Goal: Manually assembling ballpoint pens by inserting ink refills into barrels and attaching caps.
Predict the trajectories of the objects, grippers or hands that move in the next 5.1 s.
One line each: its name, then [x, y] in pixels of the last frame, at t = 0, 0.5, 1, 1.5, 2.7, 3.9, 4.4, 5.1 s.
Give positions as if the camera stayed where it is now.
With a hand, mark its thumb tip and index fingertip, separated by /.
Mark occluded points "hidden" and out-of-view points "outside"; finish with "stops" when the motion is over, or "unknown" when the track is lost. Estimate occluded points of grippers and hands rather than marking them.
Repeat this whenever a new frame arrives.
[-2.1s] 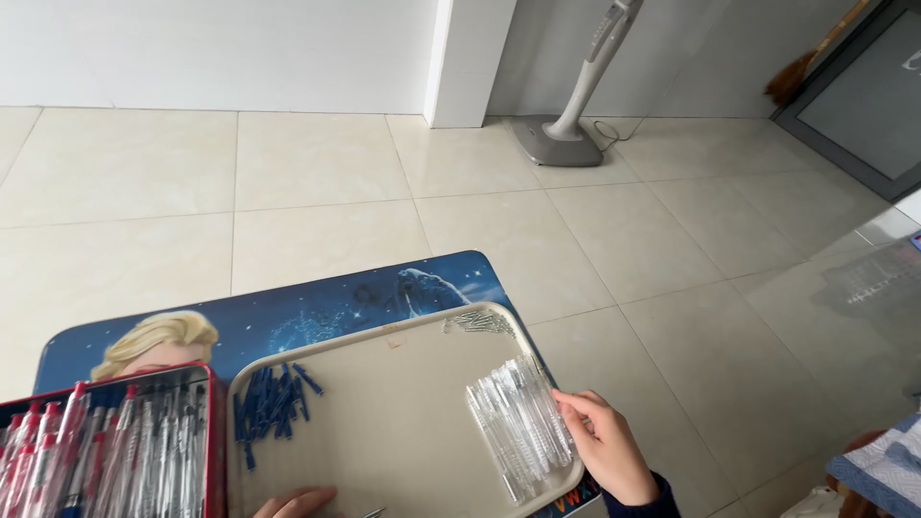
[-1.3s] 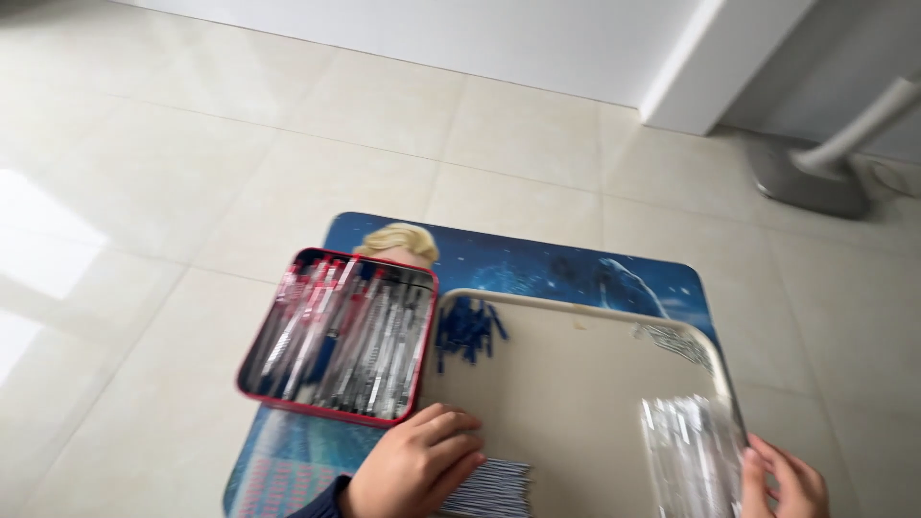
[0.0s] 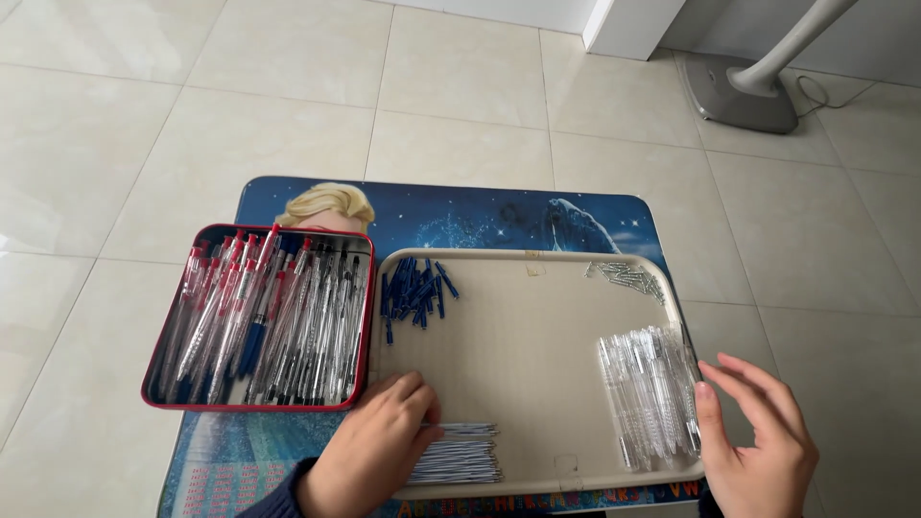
thin ink refill: hidden [446, 399] [451, 402] [487, 435] [530, 465] [499, 413] hidden hidden
clear pen barrel: hidden hidden hidden hidden hidden [601, 431] [546, 437] [548, 410]
left hand: [442, 432]/[425, 427] [439, 404]/[436, 409] [439, 406]/[437, 412] [471, 431]/[472, 425] [526, 464]/[517, 467] [469, 407]/[485, 411] [518, 501]/[507, 420] [455, 308]/[458, 328]
right hand: [706, 382]/[703, 369] [658, 290]/[656, 290] [644, 291]/[646, 296] [620, 430]/[608, 415] [569, 493]/[566, 432] [614, 436]/[575, 403] [533, 448]/[514, 413] [528, 407]/[519, 379]

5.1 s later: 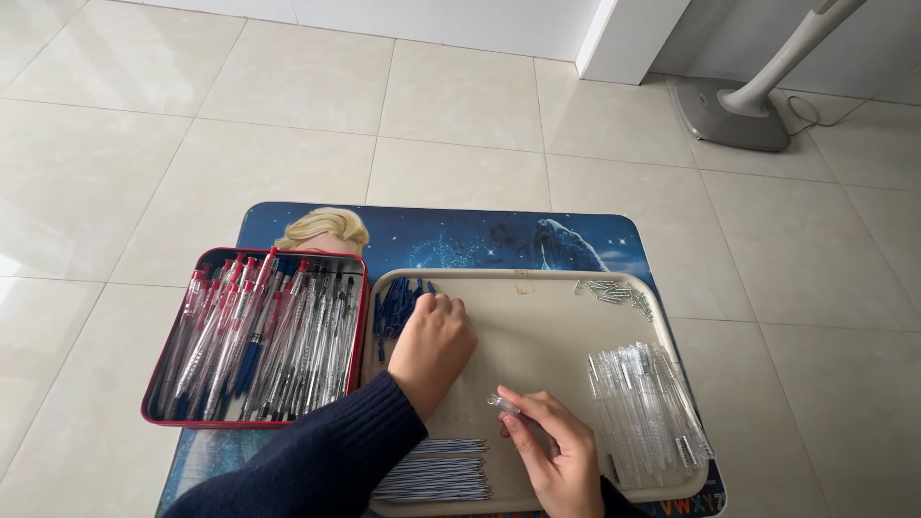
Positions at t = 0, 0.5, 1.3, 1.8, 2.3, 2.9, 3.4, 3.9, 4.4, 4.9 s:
blue pen cap: hidden [453, 301] [470, 377] [465, 399] [476, 409] [490, 407] [491, 404] [485, 401] stops
left hand: [443, 326]/[446, 345] [442, 335]/[455, 343] [456, 381]/[470, 371] [444, 390]/[454, 387] [473, 400]/[468, 401] [482, 390]/[485, 394] [477, 386]/[495, 409] [469, 372]/[500, 397] [461, 360]/[500, 388] [459, 357]/[498, 380]
right hand: [508, 420]/[500, 393] [507, 419]/[495, 394] [506, 420]/[494, 396] [498, 423]/[487, 396] [494, 426]/[483, 396] [501, 427]/[505, 383] [506, 428]/[511, 405] [506, 429]/[506, 414] stops

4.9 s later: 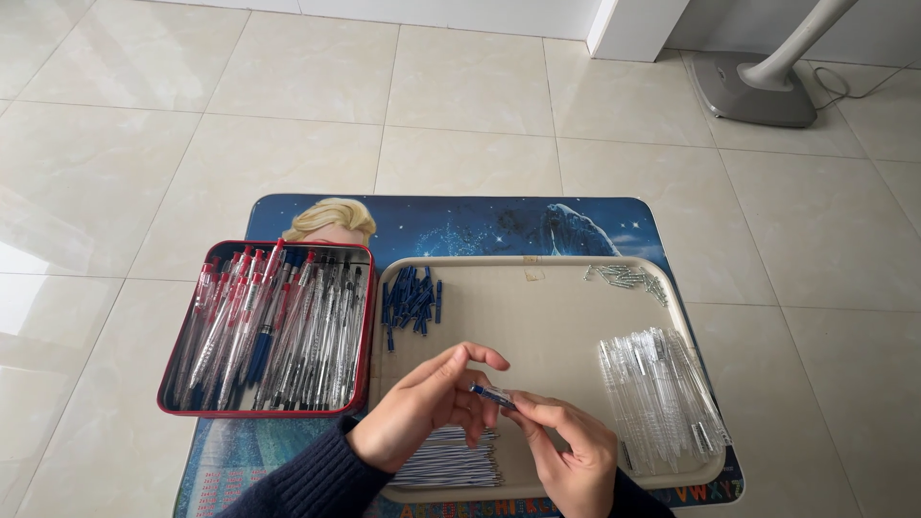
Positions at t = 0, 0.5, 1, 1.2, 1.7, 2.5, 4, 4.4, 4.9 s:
clear pen barrel: [524, 409] [523, 407] [524, 412] [523, 406] [535, 300] [521, 267] stops
blue pen cap: [488, 394] [487, 392] [492, 397] [483, 386] hidden hidden [478, 266] stops
left hand: [463, 347]/[504, 370] [468, 350]/[510, 376] [460, 341]/[510, 373] [468, 350]/[499, 370] [471, 298]/[478, 308] [482, 295]/[474, 282] [429, 428]/[421, 441] [429, 441]/[420, 441] [455, 423]/[452, 416]
right hand: [513, 415]/[514, 404] [512, 413]/[515, 404] [512, 417]/[513, 403] [515, 410]/[512, 398] [533, 400]/[550, 366] [544, 407]/[555, 372] [523, 394]/[516, 377] [523, 393]/[516, 379] [728, 362]/[720, 354]

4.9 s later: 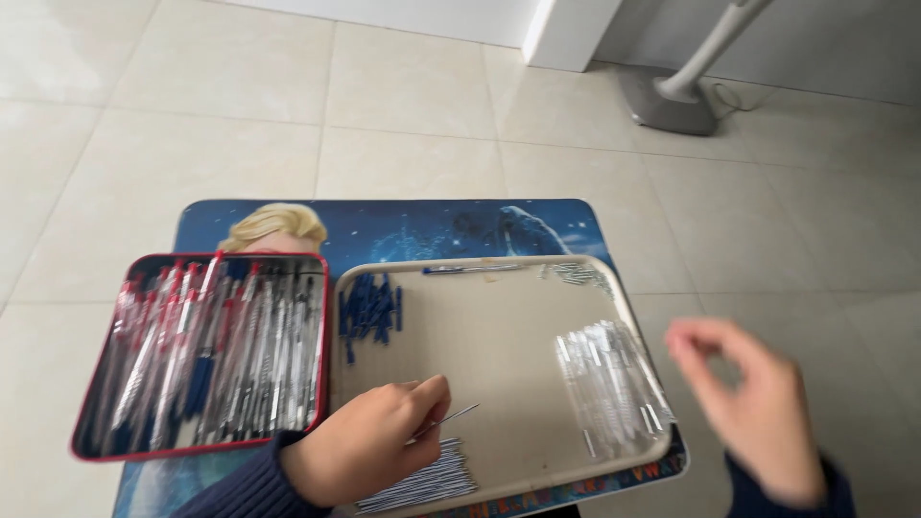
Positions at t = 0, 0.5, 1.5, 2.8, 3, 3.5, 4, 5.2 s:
thin ink refill: [439, 422] [441, 428] [488, 462] [493, 455] [492, 451] [475, 450] [470, 447] [443, 441]
clear pen barrel: hidden hidden hidden hidden hidden [647, 371] [683, 360] [507, 376]
small metal spring: hidden hidden hidden [516, 410] [510, 417] [495, 407] [492, 400] hidden
left hand: [430, 433]/[426, 426] [431, 438]/[432, 429] [481, 480]/[516, 438] [484, 483]/[519, 388] [490, 480]/[517, 380] [481, 459]/[498, 417] [480, 452]/[490, 424] [456, 381]/[450, 394]
right hand: [680, 349]/[672, 342] [611, 299]/[612, 303] [612, 392]/[608, 402] [515, 413]/[508, 422] [506, 424]/[502, 425] [655, 371]/[656, 361] [688, 379]/[681, 362] [508, 385]/[495, 376]

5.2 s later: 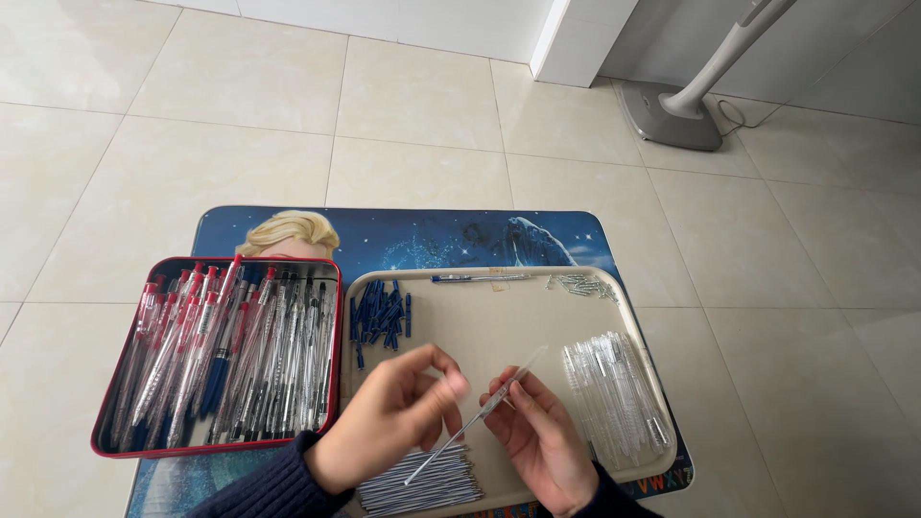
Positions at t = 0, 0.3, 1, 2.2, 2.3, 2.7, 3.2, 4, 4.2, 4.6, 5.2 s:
thin ink refill: [449, 442] [517, 389] hidden hidden hidden hidden hidden hidden hidden hidden hidden
clear pen barrel: [512, 380] [523, 382] [528, 381] [514, 391] [513, 390] [515, 389] [523, 386] [521, 395] [529, 396] [526, 410] [521, 394]
blue pen cap: hidden hidden hidden hidden hidden [451, 380] [455, 366] [487, 395] [493, 404] [479, 411] [488, 397]
left hand: [464, 381]/[457, 393] [436, 350]/[428, 347] [436, 371]/[415, 328] [427, 378]/[416, 374] [419, 380]/[409, 385] [440, 361]/[440, 366] [436, 348]/[432, 359] [469, 397]/[476, 382] [473, 408]/[494, 378] [487, 410]/[478, 406] [475, 398]/[495, 393]
right hand: [513, 388]/[500, 379] [532, 384]/[521, 369] [531, 388]/[524, 375] [506, 396]/[501, 387] [506, 395]/[501, 386] [506, 396]/[502, 383] [516, 392]/[514, 379] [515, 404]/[512, 390] [514, 404]/[511, 396] [490, 418]/[490, 405] [512, 403]/[508, 390]

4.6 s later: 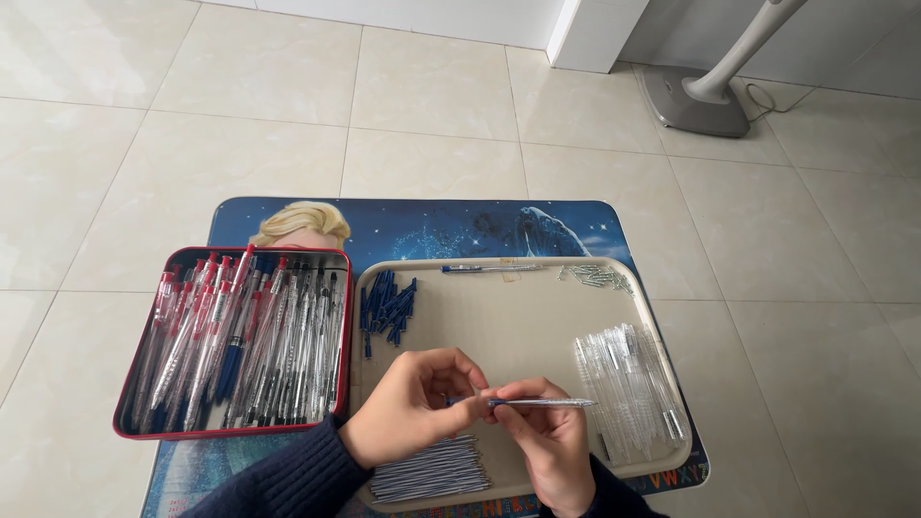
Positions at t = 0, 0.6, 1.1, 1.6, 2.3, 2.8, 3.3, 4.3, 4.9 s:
clear pen barrel: [535, 403] [530, 386] [524, 404] [491, 383] [482, 273] [491, 272] stops
blue pen cap: [486, 403] [496, 389] [457, 402] [437, 383] [450, 274] stops
left hand: [495, 402]/[487, 398] [483, 390]/[504, 385] [498, 405]/[497, 397] [475, 374]/[463, 384] [387, 322]/[390, 316] [443, 439]/[435, 437] [441, 441]/[434, 443] [488, 428]/[510, 394] [490, 442]/[512, 361]
right hand: [499, 410]/[500, 396] [523, 395]/[518, 382] [495, 415]/[495, 403] [532, 400]/[521, 365] [512, 273]/[507, 272] [614, 258]/[609, 250] [631, 291]/[628, 294] [540, 393]/[528, 381] [513, 393]/[499, 374]

